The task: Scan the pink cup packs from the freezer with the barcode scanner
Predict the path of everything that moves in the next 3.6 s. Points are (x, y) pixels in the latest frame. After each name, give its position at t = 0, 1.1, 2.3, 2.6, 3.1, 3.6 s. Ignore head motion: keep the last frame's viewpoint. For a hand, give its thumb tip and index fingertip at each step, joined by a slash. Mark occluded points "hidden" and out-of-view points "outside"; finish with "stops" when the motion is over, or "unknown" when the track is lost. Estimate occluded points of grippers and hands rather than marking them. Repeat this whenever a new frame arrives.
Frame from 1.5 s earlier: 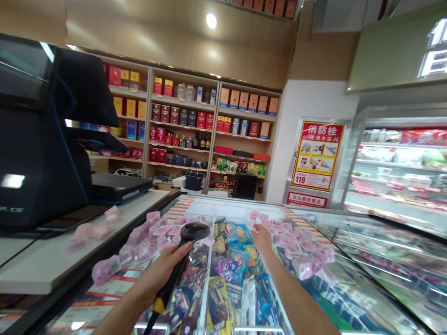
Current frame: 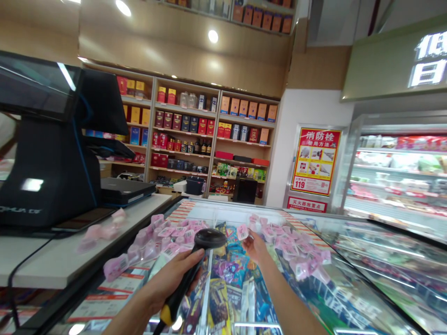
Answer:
black and yellow barcode scanner: (197, 261) (174, 248) (195, 237) (199, 239) (195, 251) (196, 252)
pink cup pack: hidden hidden (253, 218) (245, 230) (237, 227) (235, 225)
left hand: (205, 249)/(201, 267) (184, 236)/(182, 250) (201, 228)/(199, 242) (207, 229)/(204, 244) (204, 240)/(200, 257) (205, 240)/(200, 257)

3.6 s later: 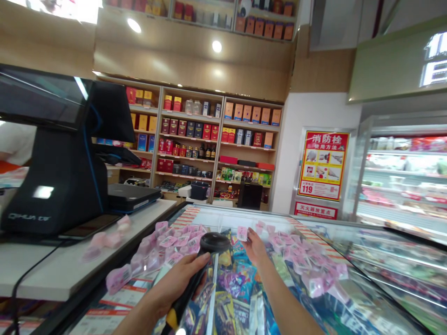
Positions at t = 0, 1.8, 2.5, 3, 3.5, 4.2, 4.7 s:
black and yellow barcode scanner: (201, 265) (203, 242) (197, 258) (189, 264) (190, 265) (195, 267) (186, 265)
pink cup pack: (242, 234) (221, 241) stops
pink cup pack: hidden hidden (249, 248) (251, 253) (250, 256) (239, 242) (235, 246)
left hand: (210, 252)/(206, 271) (206, 237)/(206, 252) (207, 245)/(204, 262) (201, 251)/(197, 267) (201, 253)/(197, 268) (204, 253)/(201, 272) (197, 252)/(192, 268)
right hand: (248, 232)/(250, 230) (259, 229)/(259, 224) (251, 255)/(246, 247) (248, 261)/(249, 243) (249, 261)/(254, 245) (242, 250)/(245, 230) (235, 250)/(240, 234)

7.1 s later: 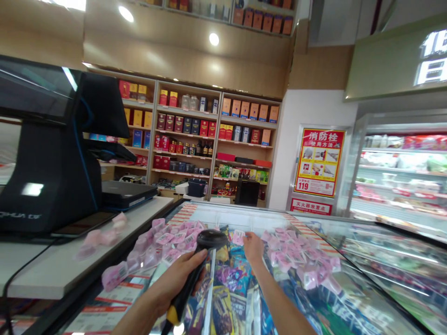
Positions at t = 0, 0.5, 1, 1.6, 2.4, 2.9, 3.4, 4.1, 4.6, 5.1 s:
black and yellow barcode scanner: (198, 262) (184, 256) (176, 255) (211, 264) (198, 260) (197, 261) (181, 257) (196, 262) (217, 266) (205, 266)
pink cup pack: (238, 238) (229, 238) (216, 232) hidden hidden hidden hidden hidden hidden hidden
pink cup pack: hidden hidden hidden (274, 251) (246, 239) (242, 237) (228, 235) (226, 235) hidden hidden
pink cup pack: hidden hidden hidden hidden hidden hidden hidden hidden (277, 260) (252, 250)
left hand: (209, 250)/(205, 268) (194, 243)/(192, 256) (185, 243)/(182, 259) (220, 251)/(218, 270) (208, 247)/(204, 267) (208, 249)/(203, 266) (191, 245)/(190, 260) (207, 250)/(203, 270) (226, 255)/(221, 276) (216, 255)/(211, 274)
right hand: (246, 237)/(245, 235) (237, 238)/(237, 233) (223, 233)/(219, 237) (270, 254)/(271, 247) (251, 239)/(250, 242) (249, 238)/(247, 239) (235, 237)/(232, 238) (246, 244)/(250, 233) (278, 263)/(277, 252) (253, 257)/(254, 238)

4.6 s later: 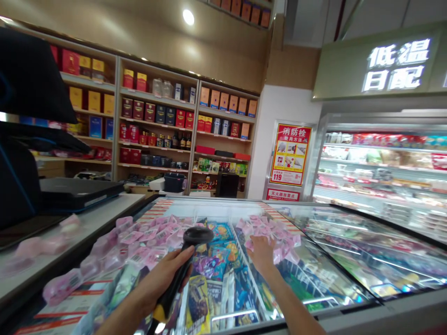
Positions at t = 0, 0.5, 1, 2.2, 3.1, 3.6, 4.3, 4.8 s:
black and yellow barcode scanner: (186, 258) (173, 260) (167, 259) (172, 259) (162, 261) (165, 257) (139, 251) (134, 254)
pink cup pack: (249, 245) (227, 239) (213, 232) hidden hidden hidden hidden hidden
pink cup pack: hidden hidden hidden hidden hidden (217, 228) (197, 229) hidden
left hand: (195, 246)/(191, 267) (184, 247)/(180, 266) (175, 247)/(172, 266) (184, 246)/(180, 267) (173, 246)/(168, 266) (176, 243)/(171, 263) (150, 240)/(147, 257) (144, 243)/(144, 260)
right hand: (250, 247)/(250, 237) (228, 245)/(229, 228) (215, 237)/(218, 217) (240, 242)/(243, 230) unknown

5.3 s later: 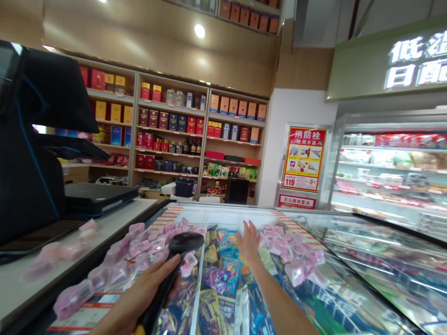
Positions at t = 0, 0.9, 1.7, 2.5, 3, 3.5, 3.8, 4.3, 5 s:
black and yellow barcode scanner: (173, 266) (179, 274) (178, 269) (179, 261) (186, 262) (184, 271) (181, 267) (170, 263) (176, 265)
pink cup pack: hidden (238, 250) (228, 242) (206, 241) hidden hidden hidden hidden hidden
pink cup pack: hidden (255, 235) (255, 235) (249, 236) (245, 236) (226, 239) (223, 239) (213, 236) hidden
left hand: (183, 255)/(179, 273) (191, 260)/(187, 277) (189, 254)/(186, 273) (189, 246)/(188, 264) (198, 249)/(196, 265) (196, 256)/(194, 277) (193, 252)/(192, 270) (181, 249)/(178, 266) (187, 252)/(186, 268)
right hand: (240, 233)/(244, 222) (239, 252)/(236, 244) (231, 246)/(232, 232) (247, 236)/(250, 225) (248, 241)/(247, 229) (230, 247)/(231, 228) (227, 244)/(227, 232) (218, 238)/(219, 229) (203, 236)/(208, 228)

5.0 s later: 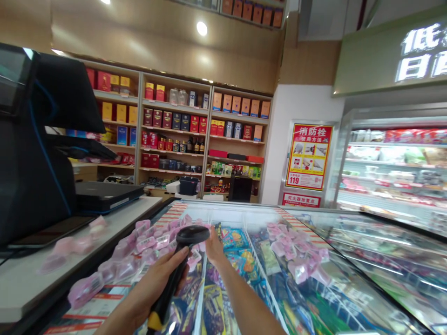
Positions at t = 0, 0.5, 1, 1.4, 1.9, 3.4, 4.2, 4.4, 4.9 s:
black and yellow barcode scanner: (180, 260) (210, 265) (210, 268) (200, 266) (197, 264) (200, 264) (202, 268) (199, 268) (195, 268)
pink cup pack: hidden hidden (265, 246) (248, 237) (238, 238) hidden hidden hidden hidden
pink cup pack: hidden hidden hidden hidden hidden hidden (269, 247) (250, 243) (233, 241)
left hand: (190, 247)/(189, 263) (220, 254)/(218, 275) (221, 254)/(219, 274) (209, 252)/(207, 270) (206, 250)/(205, 268) (210, 253)/(209, 274) (212, 252)/(211, 270) (207, 253)/(205, 270) (203, 252)/(202, 271)
right hand: (206, 233)/(211, 225) (262, 240)/(268, 230) (268, 250)/(266, 241) (249, 243)/(250, 232) (242, 244)/(244, 228) (247, 240)/(255, 229) (272, 251)/(269, 240) (253, 246)/(251, 242) (238, 245)/(232, 244)

